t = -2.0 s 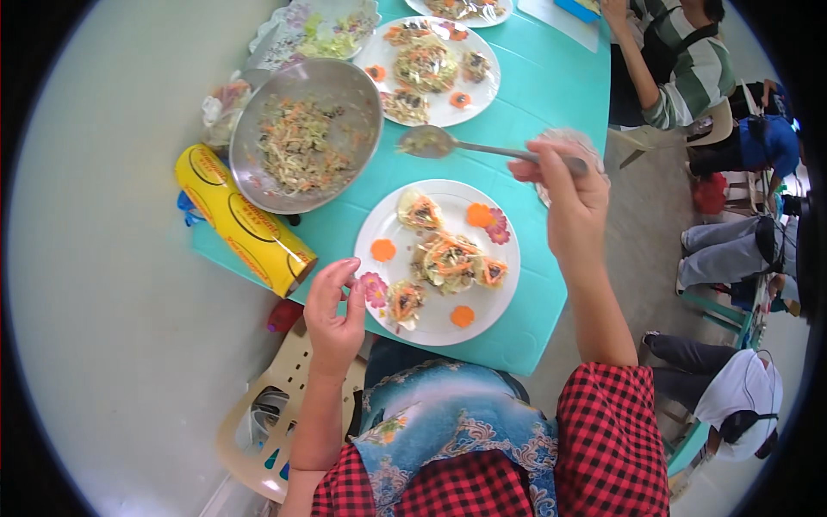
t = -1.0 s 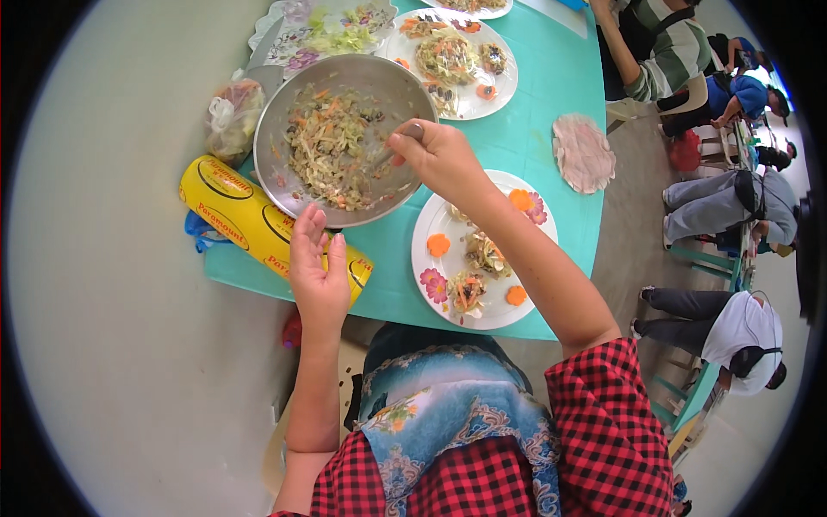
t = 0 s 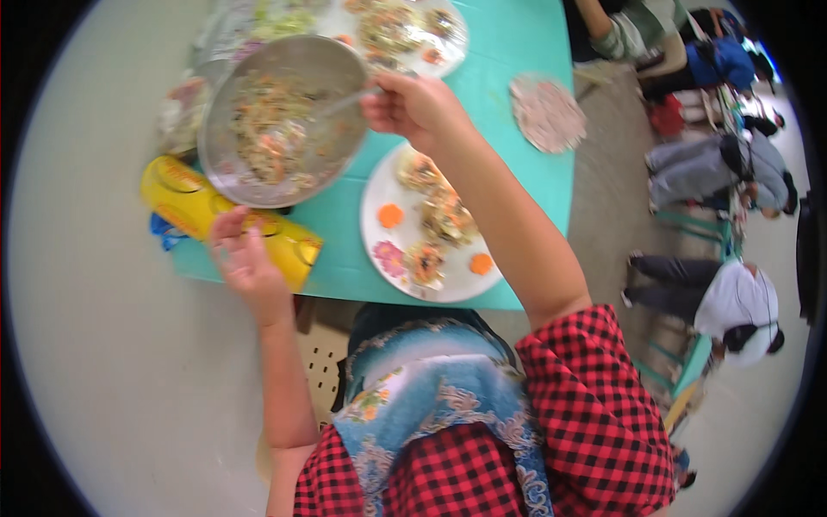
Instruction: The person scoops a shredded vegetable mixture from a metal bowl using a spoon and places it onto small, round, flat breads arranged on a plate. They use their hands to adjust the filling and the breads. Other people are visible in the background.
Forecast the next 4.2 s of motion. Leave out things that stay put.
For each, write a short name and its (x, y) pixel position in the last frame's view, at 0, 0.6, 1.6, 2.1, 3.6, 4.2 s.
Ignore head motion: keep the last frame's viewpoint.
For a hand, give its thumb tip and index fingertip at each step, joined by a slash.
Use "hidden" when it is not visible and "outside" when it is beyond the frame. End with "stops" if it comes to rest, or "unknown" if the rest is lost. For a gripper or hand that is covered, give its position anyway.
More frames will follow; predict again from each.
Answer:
metal spoon: (323, 115) (531, 147) (537, 174) (316, 132) (311, 160) (329, 143)
left hand: (249, 231)/(226, 212) (271, 239)/(244, 218) (285, 255)/(256, 235) (261, 232)/(236, 214) (250, 214)/(257, 197) (221, 197)/(214, 157)
right hand: (382, 77)/(367, 85) (583, 138)/(566, 140) (566, 191)/(566, 183) (324, 139)/(331, 138) (338, 135)/(334, 146) (372, 116)/(362, 125)

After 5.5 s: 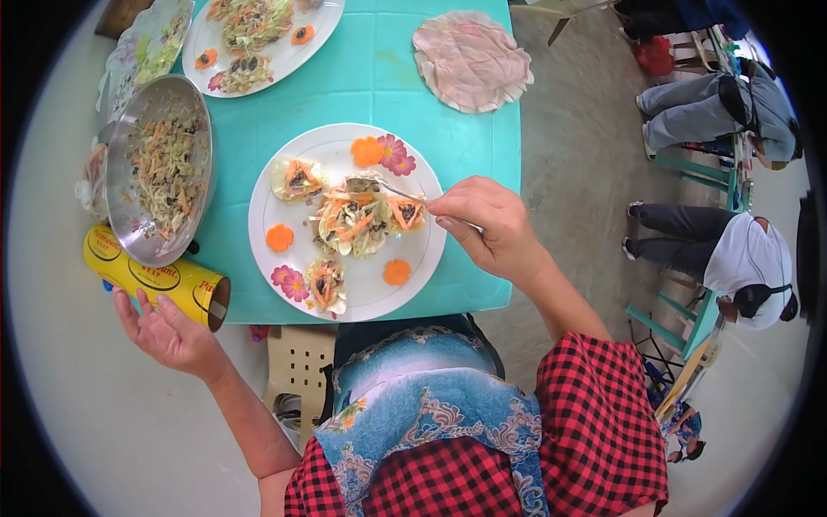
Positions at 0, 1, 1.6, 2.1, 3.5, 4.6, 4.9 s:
metal spoon: (407, 198) (430, 188) (400, 189) (428, 192) (353, 190) hidden hidden
left hand: (158, 299)/(119, 296) (150, 311)/(116, 307) (144, 331)/(114, 332) (148, 353)/(115, 356) (98, 329)/(71, 330) (100, 280)/(72, 265) (118, 308)/(85, 294)
right hand: (440, 218)/(434, 206) (458, 206)/(455, 197) (432, 207)/(430, 196) (452, 206)/(449, 200) (476, 224)/(444, 204) (436, 254)/(472, 210) (411, 233)/(419, 176)

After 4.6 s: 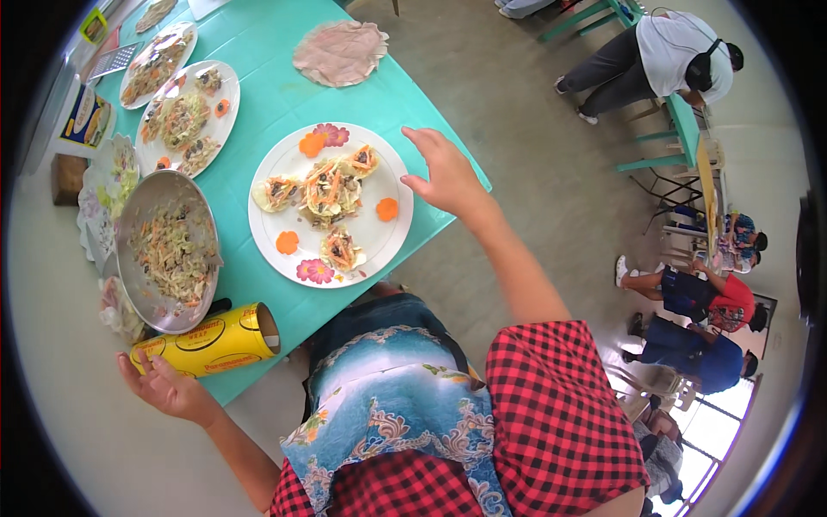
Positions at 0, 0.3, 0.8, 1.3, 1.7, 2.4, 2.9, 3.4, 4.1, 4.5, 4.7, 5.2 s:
left hand: (153, 361)/(122, 356) (176, 355)/(140, 350) (196, 359)/(155, 354) unknown
right hand: (405, 180)/(405, 131) (381, 184)/(358, 141) (370, 181)/(352, 154) (367, 176)/(357, 159) (371, 172)/(364, 158) (369, 175)/(355, 151) (354, 154)/(357, 142) (344, 271)/(346, 262) (368, 183)/(369, 187) stops

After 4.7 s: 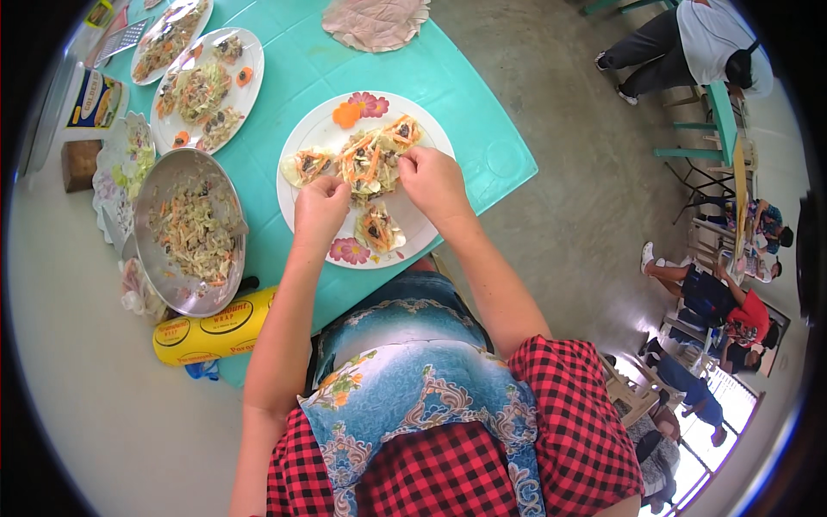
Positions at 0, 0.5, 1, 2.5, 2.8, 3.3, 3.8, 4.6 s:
small round wrap topped with vegetables: (403, 132) (403, 132) (403, 132) (404, 133) (403, 132) (405, 133) (411, 137) (427, 139)
left hand: (348, 184)/(347, 191) (342, 188)/(344, 193) (338, 189)/(340, 191) stops
right hand: (404, 159)/(406, 167) (402, 160)/(405, 168) (397, 166)/(401, 172) (425, 136)/(422, 140) (422, 136)/(419, 137) (427, 139)/(421, 138) (434, 138)/(427, 140) (450, 142)/(443, 143)

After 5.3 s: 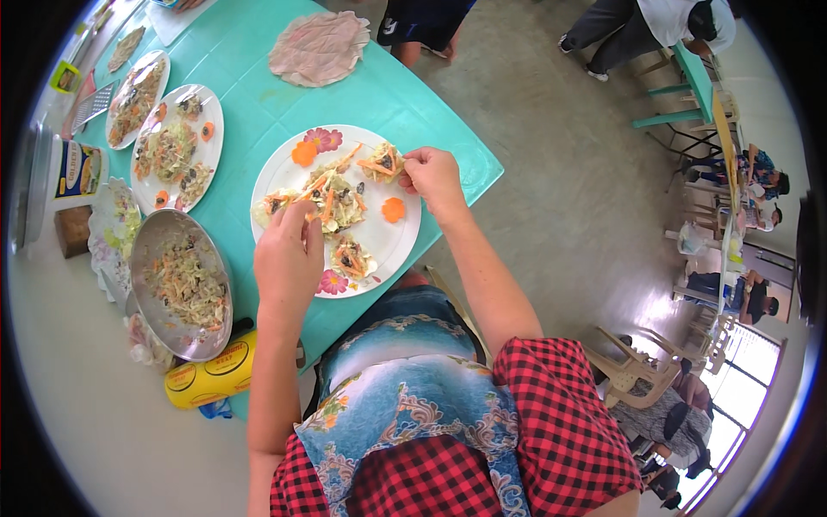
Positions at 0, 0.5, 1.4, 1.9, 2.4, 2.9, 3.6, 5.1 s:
metal spoon: (211, 275) (211, 275) (208, 287) (160, 302) (142, 314) (262, 138) (307, 142) (313, 137)
left hand: (315, 222)/(312, 212) (158, 293)/(146, 280) (218, 286)/(214, 276) (148, 309)/(148, 305) (126, 326)/(126, 322) (238, 140)/(241, 134) (297, 144)/(297, 139) (301, 137)/(302, 133)

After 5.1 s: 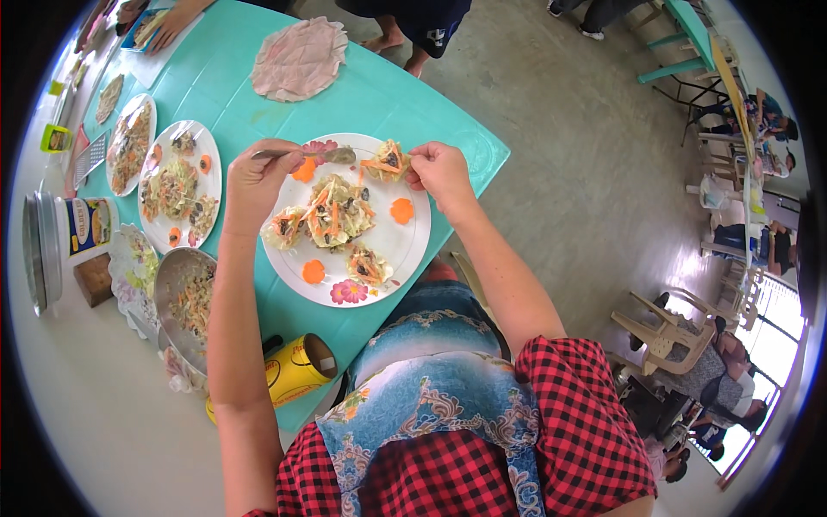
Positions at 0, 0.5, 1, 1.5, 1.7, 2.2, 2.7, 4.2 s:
metal spoon: (308, 154) (308, 154) (289, 163) (301, 158) (290, 159) (155, 330) (177, 340) (196, 313)
small round wrap topped with vegetables: (389, 162) (390, 159) (390, 162) (391, 160) (395, 165) (405, 156) (409, 147) (411, 146)
left hand: (296, 155)/(297, 150) (293, 149)/(297, 148) (275, 157)/(279, 155) (289, 154)/(292, 151) (279, 156)/(280, 159) (146, 331)/(147, 329) (170, 349)/(167, 347) (169, 317)/(172, 314)
right hand: (414, 158)/(408, 157) (414, 157)/(408, 156) (414, 157)/(408, 156) (414, 156)/(410, 156) (417, 160)/(412, 161) (426, 149)/(423, 151) (427, 142)/(424, 142) (427, 144)/(425, 142)

